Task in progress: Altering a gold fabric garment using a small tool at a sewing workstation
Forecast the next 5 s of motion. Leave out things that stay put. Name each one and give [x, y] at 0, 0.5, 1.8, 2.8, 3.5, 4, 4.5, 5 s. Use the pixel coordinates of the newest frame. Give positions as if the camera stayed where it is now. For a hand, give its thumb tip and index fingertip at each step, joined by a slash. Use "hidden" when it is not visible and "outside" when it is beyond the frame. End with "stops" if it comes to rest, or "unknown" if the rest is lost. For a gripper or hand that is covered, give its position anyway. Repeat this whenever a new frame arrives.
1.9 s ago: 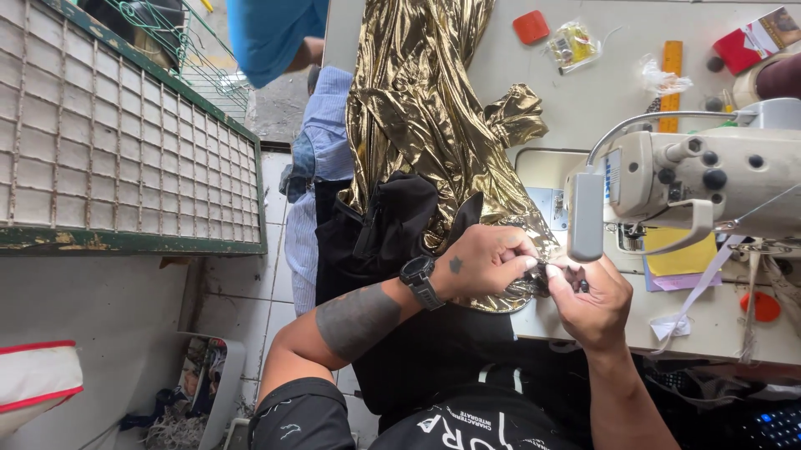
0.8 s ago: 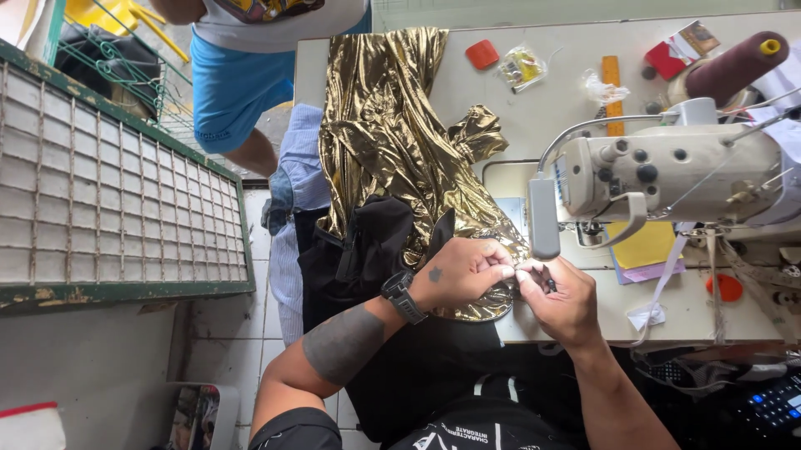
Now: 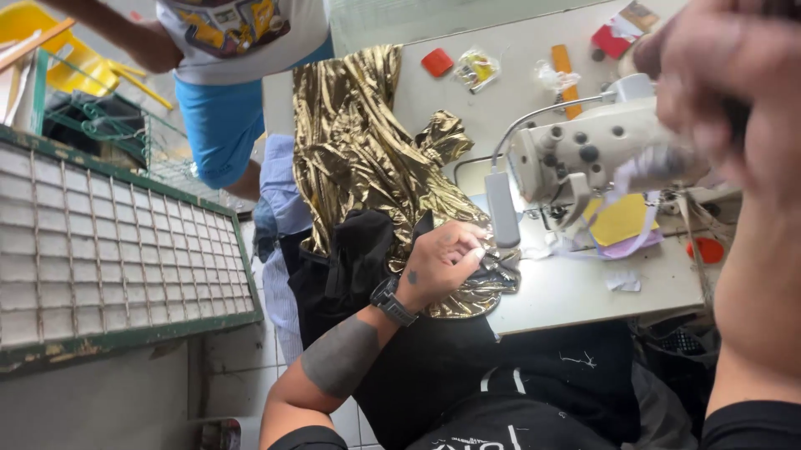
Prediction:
small black thread snips: [738, 119] [513, 285] [497, 255] [521, 261] [517, 262] [501, 273] [501, 262] [498, 261]
right hand: [676, 40]/[660, 81] [499, 291]/[487, 275] [486, 249]/[491, 246] [494, 253]/[496, 247] [490, 252]/[495, 258] [489, 267]/[496, 261] [491, 260]/[499, 249] [488, 254]/[494, 255]

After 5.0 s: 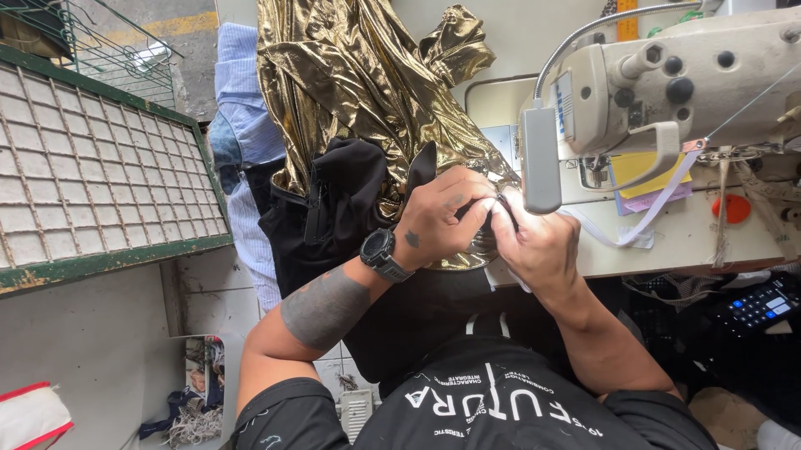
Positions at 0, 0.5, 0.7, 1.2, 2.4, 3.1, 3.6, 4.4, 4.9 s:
small black thread snips: [508, 211] [542, 218] [544, 218] [540, 218] [512, 214] [506, 208] [543, 223] [532, 218] [513, 220]
right hand: [497, 202]/[504, 204] [510, 201]/[519, 201] [516, 196]/[521, 200] [511, 205]/[517, 205] [502, 209]/[514, 210] [505, 201]/[506, 200] [518, 207]/[528, 207] [500, 207]/[503, 206] [502, 214]/[519, 223]

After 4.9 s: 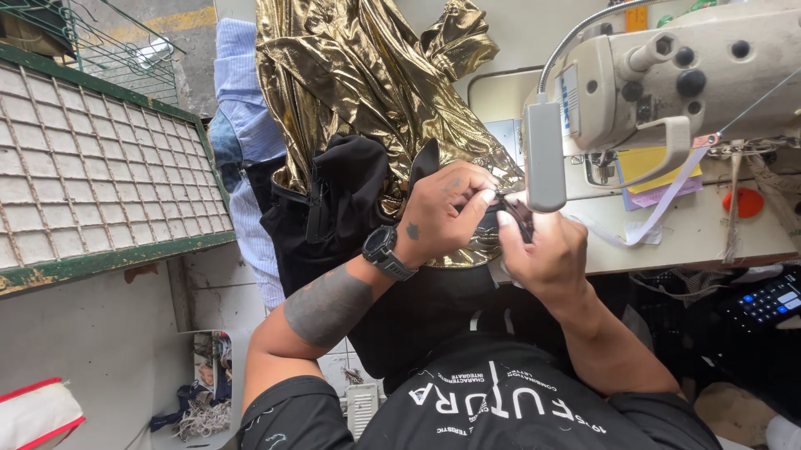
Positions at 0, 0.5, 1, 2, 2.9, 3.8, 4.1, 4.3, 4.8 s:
gold metallic garment: [373, 90] [373, 90] [374, 91] [374, 91] [372, 92] [377, 109] stops
small black thread snips: [519, 217] [514, 213] [513, 213] [508, 208] hidden [563, 206] [553, 210] [566, 196] [545, 230]
left hand: [486, 188]/[488, 195] [493, 191]/[493, 197] [492, 190]/[492, 198] [493, 195]/[496, 202] [475, 185]/[491, 174] [464, 202]/[460, 207] [507, 233]/[499, 223] [475, 214]/[475, 213] [480, 217]/[481, 216]
right hand: [507, 211]/[526, 220] [503, 207]/[513, 197] [505, 206]/[513, 197] [506, 200]/[510, 201] [516, 190]/[523, 185] [524, 203]/[531, 213] [516, 220]/[517, 209] [541, 194]/[541, 190] [519, 221]/[520, 206]

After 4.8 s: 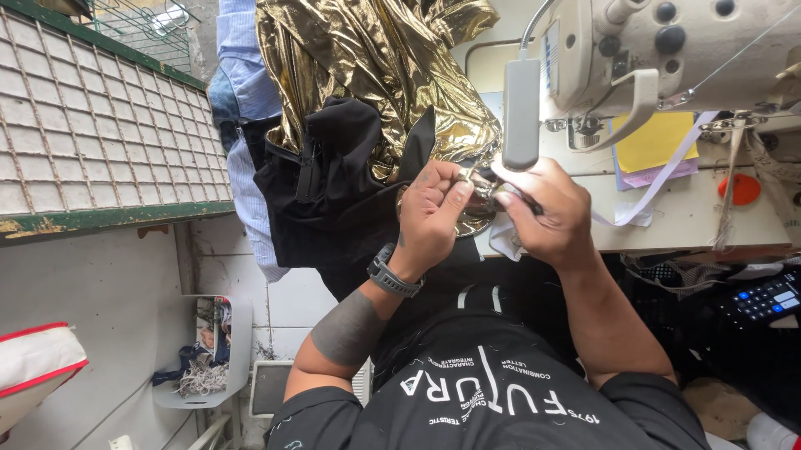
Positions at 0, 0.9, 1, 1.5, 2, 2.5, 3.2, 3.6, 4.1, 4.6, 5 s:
small black thread snips: [526, 199] [532, 203] [534, 199] [533, 199] [537, 193] [533, 202] [538, 208] [524, 205] [521, 202] [541, 198] [548, 192]
left hand: [464, 184]/[467, 184] [486, 183]/[490, 182] [483, 183]/[485, 185] [484, 178]/[484, 182] [480, 183]/[488, 181] [496, 195]/[490, 196] [493, 183]/[496, 182] [500, 183]/[497, 181] [507, 186]/[508, 190] [502, 188]/[502, 192] [484, 184]/[489, 191]
right hand: [501, 189]/[503, 173] [508, 186]/[513, 186] [509, 183]/[516, 185] [509, 180]/[517, 184] [513, 185]/[522, 190] [512, 186]/[517, 188] [528, 199]/[540, 202] [511, 196]/[523, 196] [511, 195]/[519, 196] [516, 200]/[520, 191] [524, 191]/[528, 187]

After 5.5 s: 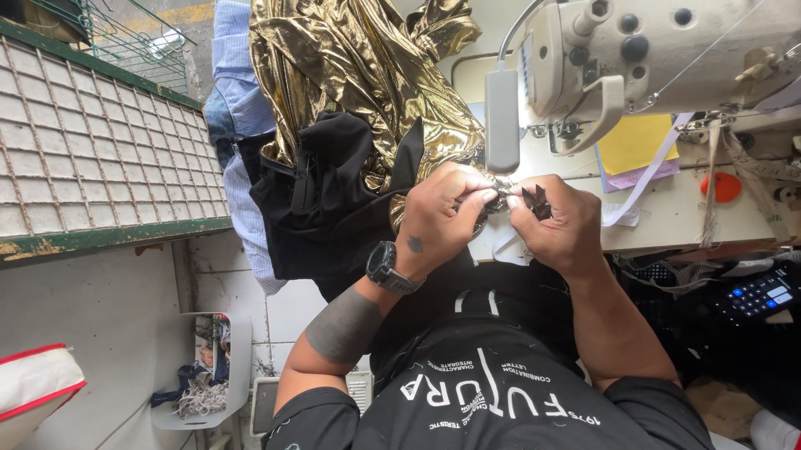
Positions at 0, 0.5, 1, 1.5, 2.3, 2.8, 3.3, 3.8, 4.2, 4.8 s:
small black thread snips: [536, 202] [536, 192] [520, 210] [520, 209] [542, 214] [543, 193] [537, 202] [538, 203] [537, 204] [528, 212]
left hand: [491, 188]/[487, 183] [495, 199]/[494, 197] [493, 192]/[490, 188] [505, 194]/[503, 189] [499, 195]/[499, 195] [480, 193]/[483, 196] [494, 201]/[491, 195] [507, 204]/[500, 178] [487, 194]/[489, 197] [492, 187]/[500, 189]

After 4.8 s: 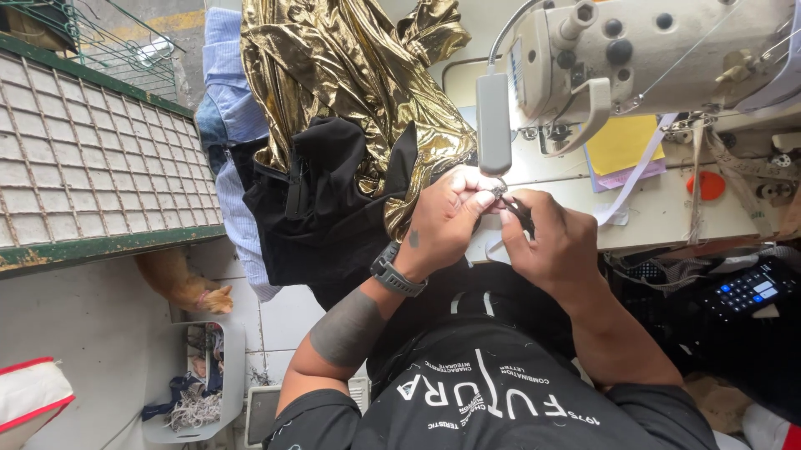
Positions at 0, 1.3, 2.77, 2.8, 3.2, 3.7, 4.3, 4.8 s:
small black thread snips: [519, 214] [530, 200] [528, 205] [527, 204] [527, 201] [524, 213] stops
left hand: [484, 190]/[492, 191] [478, 193]/[480, 196] [485, 198]/[485, 193] [481, 194]/[483, 195] [477, 188]/[477, 202] [489, 185]/[491, 187] [487, 190]/[490, 195] [489, 187]/[490, 197]

